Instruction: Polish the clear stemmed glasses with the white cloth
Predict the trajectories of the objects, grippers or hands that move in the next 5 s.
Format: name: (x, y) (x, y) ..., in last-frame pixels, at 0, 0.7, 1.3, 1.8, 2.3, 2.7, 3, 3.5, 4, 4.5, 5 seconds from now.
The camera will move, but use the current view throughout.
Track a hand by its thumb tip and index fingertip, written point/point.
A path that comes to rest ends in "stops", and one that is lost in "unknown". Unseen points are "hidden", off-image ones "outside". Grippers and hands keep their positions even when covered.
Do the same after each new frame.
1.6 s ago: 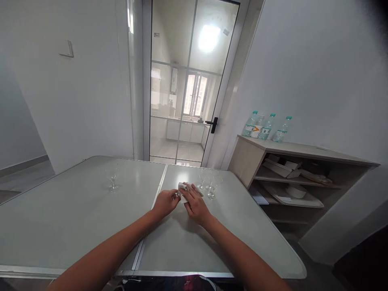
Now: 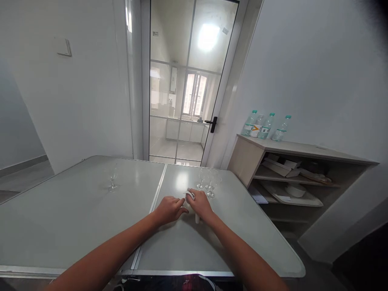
white cloth: (193, 205) (189, 199) (199, 216) (186, 200) (194, 212) (190, 197) (184, 198) (196, 215) (191, 200) (191, 202) (194, 211)
clear stemmed glass: (187, 202) (185, 199) (190, 207) (183, 205) (189, 203) (188, 191) (183, 201) (189, 206) (188, 191) (187, 203) (187, 203)
left hand: (185, 209)/(183, 205) (186, 206)/(182, 202) (186, 212)/(186, 204) (184, 208)/(180, 209) (187, 208)/(184, 202) (185, 198)/(183, 202) (184, 207)/(180, 209) (186, 210)/(184, 206) (186, 200)/(184, 201) (187, 210)/(184, 205) (186, 207)/(184, 202)
right hand: (187, 195)/(188, 200) (188, 196)/(185, 196) (188, 193)/(190, 202) (185, 203)/(184, 202) (191, 189)/(188, 197) (191, 192)/(187, 188) (187, 201)/(184, 200) (188, 193)/(187, 201) (191, 194)/(187, 190) (188, 196)/(188, 200) (189, 191)/(188, 196)

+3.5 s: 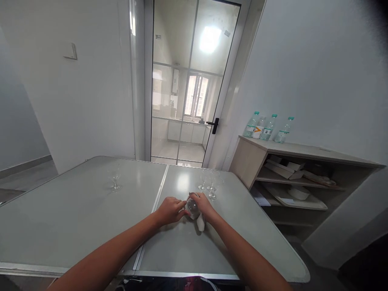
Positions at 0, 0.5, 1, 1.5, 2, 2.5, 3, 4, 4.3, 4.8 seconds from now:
white cloth: (198, 217) (193, 202) (193, 203) (196, 212) (185, 199) (197, 216) (189, 202) (194, 216) (188, 198) (191, 194)
clear stemmed glass: (190, 207) (190, 192) (189, 204) (188, 204) (184, 201) (191, 207) (187, 192) (192, 206) (187, 193) (185, 195)
left hand: (188, 211)/(186, 207) (187, 201)/(185, 202) (189, 211)/(185, 206) (188, 208)/(186, 203) (183, 206)/(181, 207) (188, 209)/(186, 205) (184, 192)/(181, 196) (188, 208)/(186, 204) (185, 193)/(180, 196) (184, 201)/(180, 199)
right hand: (190, 194)/(189, 202) (193, 195)/(189, 191) (190, 197)/(190, 201) (191, 192)/(189, 197) (187, 203)/(183, 200) (191, 192)/(189, 200) (200, 188)/(195, 184) (194, 190)/(192, 199) (198, 188)/(193, 188) (194, 190)/(191, 182)

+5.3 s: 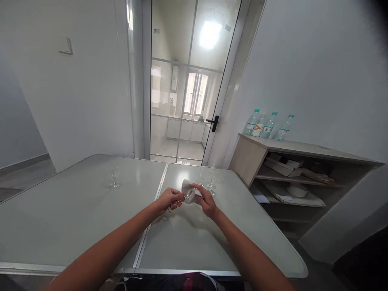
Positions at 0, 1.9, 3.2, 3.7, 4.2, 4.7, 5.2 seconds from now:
white cloth: (188, 191) (185, 196) (185, 205) (185, 205) (186, 197) stops
clear stemmed glass: (187, 195) (182, 187) (181, 191) (180, 190) (180, 187) (185, 197) (186, 197)
right hand: (196, 194)/(190, 185) (185, 194)/(182, 189) (184, 202)/(183, 205) (183, 204)/(182, 205) (185, 199)/(182, 196) (192, 187)/(187, 190) (193, 188)/(187, 189)

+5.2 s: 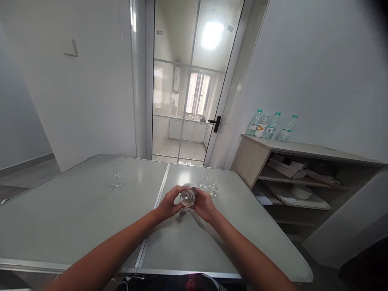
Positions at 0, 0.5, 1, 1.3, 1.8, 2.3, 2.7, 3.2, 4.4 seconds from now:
white cloth: (190, 200) (191, 207) (188, 212) (192, 206) (191, 202) (192, 206) (189, 211) (189, 206) (188, 204)
clear stemmed glass: (187, 197) (187, 199) (189, 197) (186, 194) (181, 188) (183, 190) (186, 193) (183, 191) (186, 189)
left hand: (187, 203)/(189, 190) (189, 207)/(190, 191) (189, 206)/(189, 187) (190, 203)/(187, 186) (185, 194)/(179, 180) (187, 198)/(183, 182) (188, 200)/(186, 184) (187, 200)/(184, 184) (188, 196)/(186, 182)
right hand: (195, 188)/(189, 190) (188, 199)/(188, 198) (186, 203)/(185, 200) (190, 198)/(191, 196) (189, 195)/(191, 196) (187, 197)/(189, 199) (186, 200)/(185, 201) (187, 199)/(185, 198) (184, 207)/(183, 206)

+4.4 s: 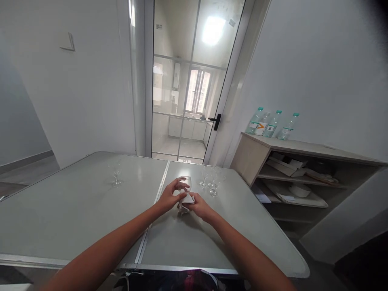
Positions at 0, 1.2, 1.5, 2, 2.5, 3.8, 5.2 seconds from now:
white cloth: (187, 201) (189, 197) (185, 209) (188, 197) (182, 208) (200, 201) (190, 201)
clear stemmed glass: (185, 187) (184, 190) (185, 191) (182, 187) (181, 188) (203, 184) (205, 181)
right hand: (183, 204)/(182, 203) (190, 201)/(186, 196) (182, 208)/(181, 208) (188, 200)/(188, 200) (187, 214)/(178, 205) (201, 202)/(201, 195) (191, 202)/(187, 201)

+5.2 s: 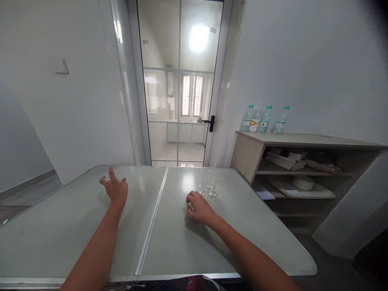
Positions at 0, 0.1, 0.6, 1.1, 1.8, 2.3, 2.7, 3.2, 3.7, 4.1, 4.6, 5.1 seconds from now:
white cloth: (190, 206) (190, 205) (192, 214) (191, 190) (186, 188) (187, 202) (185, 204) (190, 199) (187, 201) (185, 201) (185, 202) (187, 203)
clear stemmed glass: (115, 179) (115, 179) (162, 178) (176, 191) (180, 192) (181, 201) (182, 203) (184, 198) (182, 201) stops
right hand: (191, 207)/(187, 206) (190, 202)/(188, 205) (191, 192)/(192, 197) (199, 184)/(199, 180) (188, 197)/(188, 193) (192, 208)/(184, 186) (194, 210)/(181, 193) (196, 202)/(189, 185) (194, 207)/(182, 193) (194, 208)/(181, 193) (195, 208)/(180, 197) (194, 207)/(184, 192)

